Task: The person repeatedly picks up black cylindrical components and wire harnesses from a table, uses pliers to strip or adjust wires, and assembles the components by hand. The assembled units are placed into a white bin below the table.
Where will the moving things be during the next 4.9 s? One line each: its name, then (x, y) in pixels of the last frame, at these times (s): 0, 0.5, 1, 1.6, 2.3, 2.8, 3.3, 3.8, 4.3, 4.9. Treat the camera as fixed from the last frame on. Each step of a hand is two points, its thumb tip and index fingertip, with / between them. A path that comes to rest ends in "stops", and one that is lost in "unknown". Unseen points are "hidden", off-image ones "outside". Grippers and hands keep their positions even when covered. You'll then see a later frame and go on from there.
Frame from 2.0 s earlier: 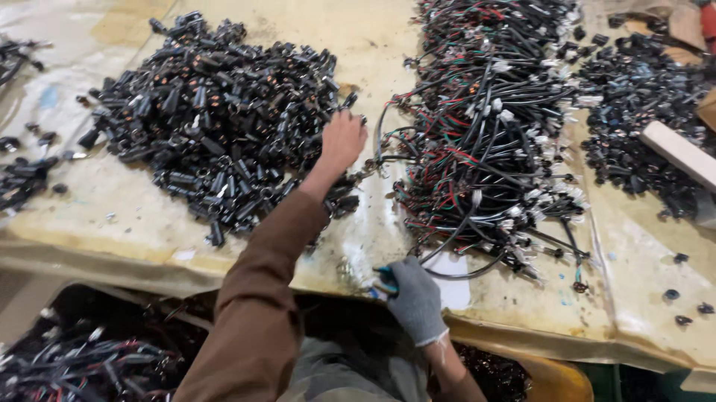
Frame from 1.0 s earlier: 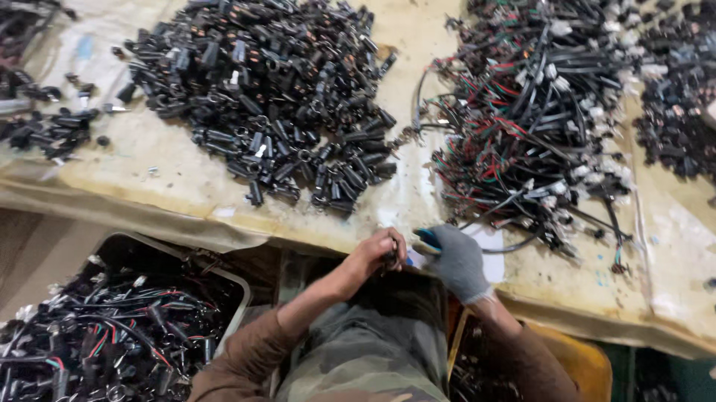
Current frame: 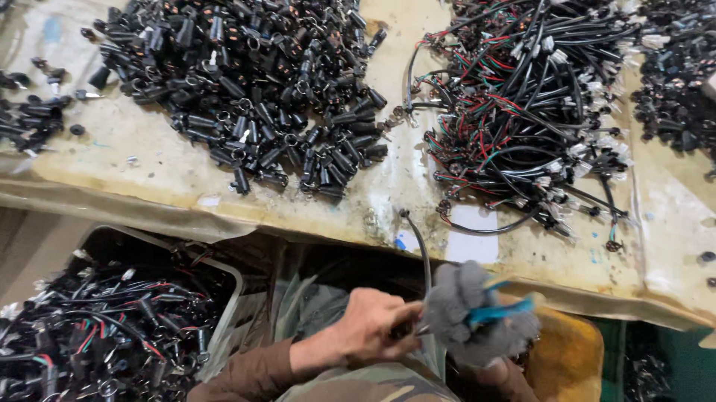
blue-handled pliers: (492, 307) (492, 292) (526, 241) (418, 222) (459, 295) (494, 290) (464, 289) (441, 170) (420, 226) (442, 213)
black lock cylinder: (401, 329) (375, 311) (350, 297) (321, 281) (321, 281) (321, 281) (321, 281) hidden hidden hidden
black wire harness: (423, 252) (414, 267) (385, 308) (385, 308) hidden hidden hidden hidden hidden hidden
black lock cylinder: hidden hidden (376, 151) (384, 186) (399, 284) (395, 298) (396, 305) (351, 306) (314, 307) hidden
black wire harness: (492, 231) (492, 231) (468, 261) (466, 177) (430, 189) (424, 227) (415, 227) (381, 287) (373, 286) (373, 286)
black lock cylinder: hidden hidden hidden hidden hidden (330, 186) (330, 186) (330, 186) (341, 192) (361, 257)
left hand: (412, 341)/(416, 314) (380, 329)/(385, 313) (350, 288)/(360, 274) (401, 194)/(381, 173) (405, 306)/(412, 282) (409, 310)/(404, 297) (413, 331)/(415, 307) (337, 318)/(342, 286) (351, 201)/(340, 185) (351, 253)/(373, 256)
right hand: (506, 307)/(476, 303) (472, 273)/(457, 293) (509, 230)/(500, 244) (425, 227)/(423, 207) (419, 290)/(428, 274) (435, 303)/(445, 290) (440, 295)/(435, 304) (439, 171)/(442, 165) (411, 230)/(421, 217) (428, 211)/(436, 204)

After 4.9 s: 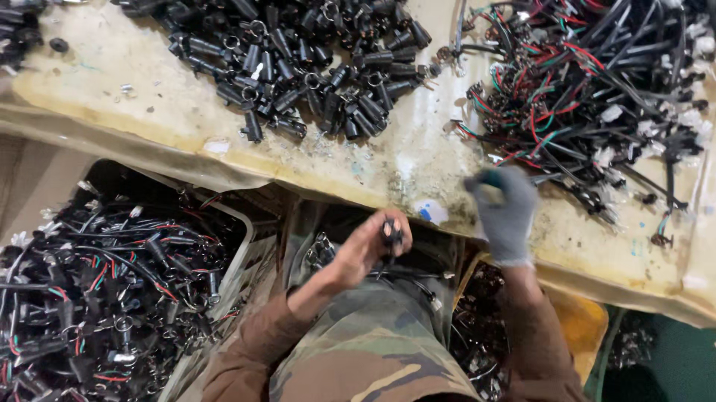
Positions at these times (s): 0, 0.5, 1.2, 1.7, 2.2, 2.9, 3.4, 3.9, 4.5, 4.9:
blue-handled pliers: (486, 186) (456, 274) (545, 283) (484, 127) (436, 197) (434, 196) (448, 268) (526, 268) (539, 201) (629, 200)
black lock cylinder: (390, 234) (412, 272) (431, 311) (356, 270) (329, 274) hidden hidden hidden hidden hidden
black wire harness: (545, 179) (451, 197) (457, 235) (413, 283) (396, 286) hidden hidden hidden hidden hidden
black lock cylinder: hidden hidden hidden (376, 108) (376, 109) (420, 224) (412, 267) (429, 301) (352, 305) (345, 291)
black wire harness: hidden hidden hidden hidden (486, 167) (480, 161) (428, 187) (433, 212) (402, 332) (402, 286)
left hand: (375, 222)/(399, 226) (422, 301)/(431, 269) (442, 327)/(441, 300) (362, 284)/(380, 268) (361, 138)/(379, 113) (413, 221)/(423, 222) (423, 292)/(428, 268) (439, 305)/(432, 287) (367, 319)/(383, 312) (364, 252)/(377, 234)
right hand: (469, 182)/(480, 175) (429, 280)/(437, 263) (548, 310)/(509, 309) (465, 136)/(487, 128) (429, 205)/(445, 189) (432, 195)/(440, 182) (437, 282)/(432, 259) (540, 291)/(502, 285) (506, 185)/(527, 193) (601, 174)/(596, 177)

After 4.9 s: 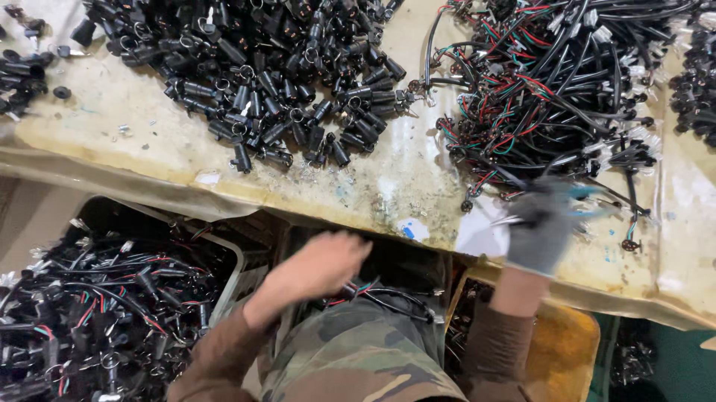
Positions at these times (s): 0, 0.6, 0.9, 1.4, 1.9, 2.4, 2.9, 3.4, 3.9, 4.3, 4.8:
blue-handled pliers: (582, 201) (426, 205) (423, 201) (477, 252) (479, 269) (461, 263) (403, 244) (527, 277) (427, 249) (498, 286) (499, 266)
black lock cylinder: (365, 132) (365, 119) (385, 198) (389, 242) (394, 254) (372, 221) (372, 223) (371, 239) (388, 260) (412, 316) (397, 297)
black wire harness: (509, 220) (490, 175) (489, 168) (467, 191) (466, 200) (459, 200) (432, 202) (479, 199) (379, 201) (412, 230) (412, 231)
left hand: (347, 269)/(359, 251) (368, 122)/(364, 105) (379, 174)/(407, 170) (397, 261)/(404, 226) (397, 272)/(405, 240) (385, 238)/(390, 203) (374, 238)/(396, 221) (375, 222)/(385, 233) (405, 279)/(396, 259) (423, 326)/(418, 307) (399, 319)/(400, 303)
right hand: (555, 179)/(551, 182) (427, 211)/(434, 194) (425, 210)/(427, 197) (437, 244)/(448, 236) (441, 256)/(448, 249) (429, 256)/(436, 250) (382, 257)/(380, 241) (466, 262)/(480, 254) (400, 253)/(402, 246) (508, 304)/(473, 299) (448, 274)/(452, 274)

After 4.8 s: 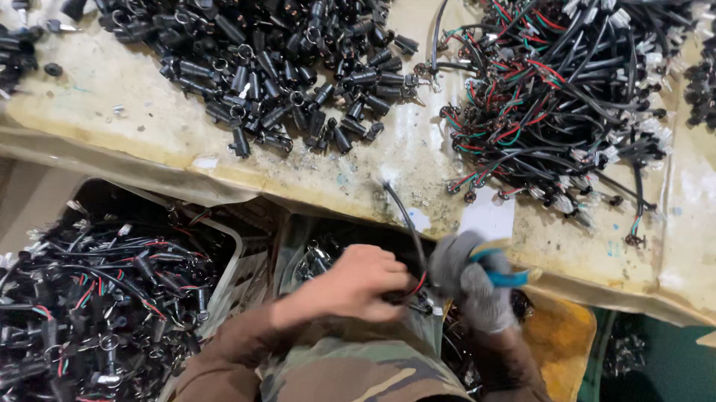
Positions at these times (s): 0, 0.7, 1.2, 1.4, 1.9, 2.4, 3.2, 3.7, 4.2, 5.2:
blue-handled pliers: (498, 266) (411, 200) (433, 202) (455, 266) (512, 293) (469, 284) (580, 167) (424, 204) (424, 196) (429, 277)
black lock cylinder: (341, 140) (342, 141) (387, 200) (400, 253) (399, 284) (409, 301) hidden hidden hidden hidden
black wire harness: hidden (462, 175) (486, 177) (473, 189) (438, 223) (454, 222) (407, 276) hidden hidden hidden
black lock cylinder: hidden hidden hidden hidden hidden hidden hidden (390, 140) (395, 178) (390, 283)
black wire harness: hidden hidden hidden hidden hidden hidden hidden (493, 170) (490, 168) (407, 205)
left hand: (396, 316)/(398, 300) (343, 147)/(357, 130) (403, 218)/(412, 197) (407, 275)/(413, 258) (413, 291)/(408, 278) (421, 319)/(420, 298) (417, 78)/(427, 53) (388, 136)/(391, 123) (393, 170)/(402, 162) (398, 302)/(395, 286)
right hand: (447, 272)/(450, 273) (414, 208)/(418, 194) (424, 206)/(433, 197) (429, 257)/(440, 248) (445, 287)/(456, 280) (445, 296)/(442, 295) (552, 140)/(545, 146) (417, 205)/(429, 193) (426, 205)/(431, 192) (406, 297)/(409, 275)

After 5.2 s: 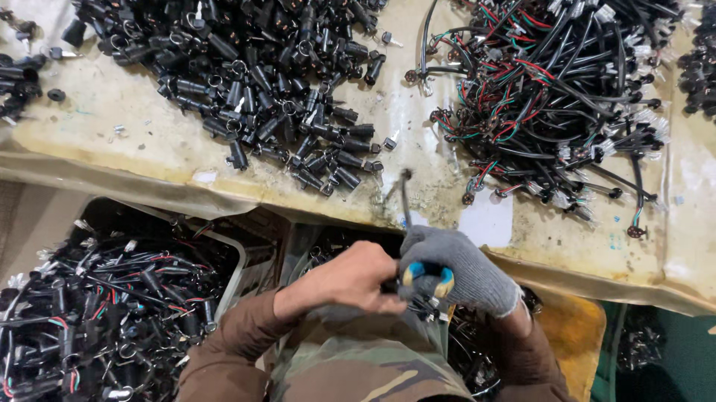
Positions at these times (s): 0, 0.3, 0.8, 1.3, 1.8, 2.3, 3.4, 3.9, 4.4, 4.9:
blue-handled pliers: (427, 277) (439, 268) (499, 303) (401, 265) (417, 324) (431, 301) (433, 300) (470, 183) (476, 143) (405, 200)
black lock cylinder: (390, 285) (391, 270) (407, 324) (314, 243) (339, 249) hidden hidden hidden hidden hidden
black wire harness: (405, 207) (426, 206) (428, 241) (358, 191) (382, 210) (390, 292) (393, 295) (415, 291) hidden hidden
black wire harness: hidden hidden hidden hidden hidden hidden hidden hidden (429, 193) (466, 172)
left hand: (398, 303)/(396, 287) (408, 283)/(395, 266) (425, 334)/(422, 313) (333, 241)/(341, 225) (350, 258)/(360, 245) (385, 281)/(360, 272) (377, 309)/(387, 276) (392, 304)/(397, 282) (354, 241)/(357, 221) (364, 146)/(369, 132)
right hand: (405, 297)/(407, 275) (403, 264)/(414, 259) (481, 307)/(457, 312) (392, 276)/(414, 277) (387, 323)/(398, 312) (419, 309)/(431, 297) (426, 313)/(445, 302) (454, 186)/(466, 178) (454, 138)/(454, 134) (405, 205)/(410, 185)

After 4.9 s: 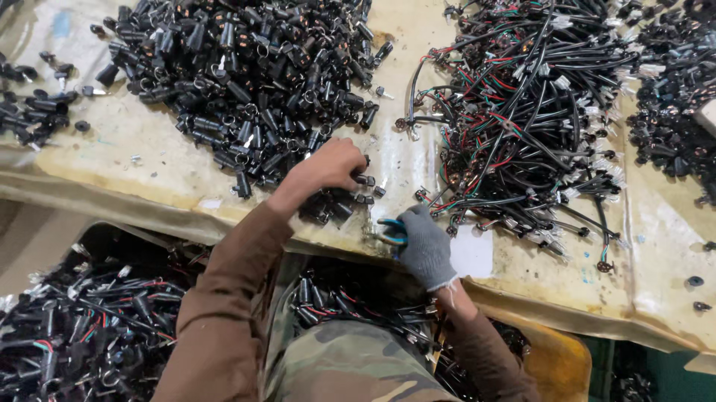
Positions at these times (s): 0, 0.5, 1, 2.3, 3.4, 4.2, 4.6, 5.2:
blue-handled pliers: (393, 231) (386, 219) (380, 219) (412, 256) (444, 196) (391, 230) (402, 228) (410, 284)
black lock cylinder: (360, 176) (355, 257) (365, 253) (378, 267) (330, 304) hidden hidden hidden
black wire harness: (447, 205) (435, 192) (432, 190) (405, 226) (381, 317) hidden hidden hidden
black lock cylinder: hidden (355, 163) (355, 163) (355, 163) (355, 163) (357, 158) (370, 233) (383, 294)
black wire harness: hidden hidden hidden hidden hidden (442, 201) (450, 199) (388, 221)
left hand: (355, 182)/(360, 170) (342, 239)/(368, 246) (363, 247)/(375, 257) (390, 279)/(385, 263) (338, 322)/(362, 310) (378, 166)/(360, 148) (376, 241)/(380, 242) (394, 311)/(393, 296)
right hand: (393, 236)/(397, 217) (389, 227)/(386, 209) (377, 226)/(382, 206) (390, 263)/(400, 250) (437, 197)/(438, 184) (396, 243)/(400, 214) (400, 232)/(409, 222) (397, 295)/(396, 276)

